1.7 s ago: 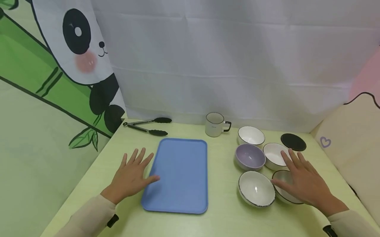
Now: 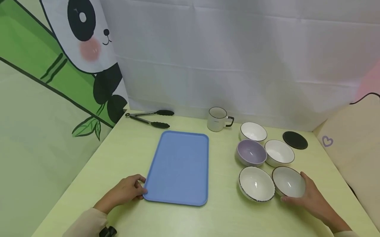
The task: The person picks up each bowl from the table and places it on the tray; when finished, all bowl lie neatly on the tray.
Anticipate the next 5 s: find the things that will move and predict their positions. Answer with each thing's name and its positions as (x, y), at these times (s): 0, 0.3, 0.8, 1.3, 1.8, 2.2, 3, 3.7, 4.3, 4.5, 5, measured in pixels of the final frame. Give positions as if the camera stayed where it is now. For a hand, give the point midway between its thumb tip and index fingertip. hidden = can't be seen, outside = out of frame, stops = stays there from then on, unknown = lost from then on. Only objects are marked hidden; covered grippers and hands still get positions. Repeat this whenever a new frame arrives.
grey-white bowl with brown rim: (289, 183) (289, 183) (295, 179) (288, 160) (239, 134) (213, 128) (182, 132) (173, 136) stops
right hand: (287, 183) (287, 183) (293, 179) (285, 159) (237, 133) (210, 128) (180, 132) (171, 135) (168, 134) (169, 134) (173, 130)

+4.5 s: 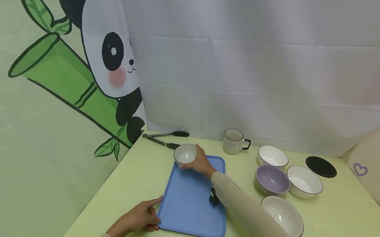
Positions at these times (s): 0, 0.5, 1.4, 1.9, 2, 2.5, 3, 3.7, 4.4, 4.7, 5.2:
right hand: (184, 154) (189, 149) (205, 157) (224, 162) (229, 162) (260, 165) (293, 172) (306, 179) (300, 181) stops

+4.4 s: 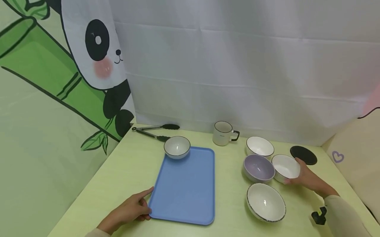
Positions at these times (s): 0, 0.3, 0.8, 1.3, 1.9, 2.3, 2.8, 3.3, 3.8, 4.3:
white bowl with thin dark rim: (286, 169) (286, 168) (287, 168) (294, 158) (270, 144) (241, 139) (219, 138) (206, 143) (201, 149) (202, 151)
right hand: (285, 168) (282, 168) (285, 167) (292, 158) (268, 143) (239, 138) (216, 137) (203, 143) (200, 147) (200, 149)

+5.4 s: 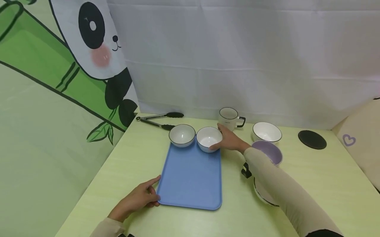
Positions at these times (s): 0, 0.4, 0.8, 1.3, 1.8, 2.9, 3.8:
right hand: (208, 135) (210, 133) (216, 131) (226, 129) (237, 130) (259, 152) (272, 183)

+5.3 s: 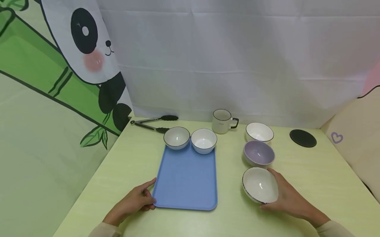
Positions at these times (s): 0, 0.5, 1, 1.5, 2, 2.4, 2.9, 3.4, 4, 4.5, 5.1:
cream bowl with speckled rim: (260, 186) (242, 180) (221, 173) (202, 169) (195, 169) (195, 168) (191, 166) (189, 161) stops
right hand: (256, 185) (239, 179) (219, 172) (201, 168) (193, 168) (195, 169) (190, 169) (187, 166) (187, 165) (197, 163) (211, 157)

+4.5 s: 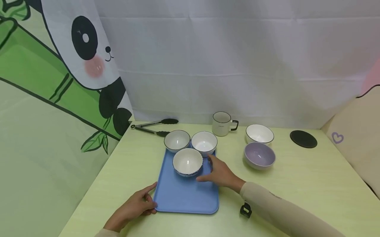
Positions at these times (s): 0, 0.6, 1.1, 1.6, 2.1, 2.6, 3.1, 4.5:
purple bowl: (259, 156) (259, 156) (259, 156) (259, 156) (259, 156) (259, 156) (259, 156) (213, 159)
right hand: (197, 165) (211, 159) (232, 151) (252, 151) (256, 154) (254, 157) (255, 157) (210, 160)

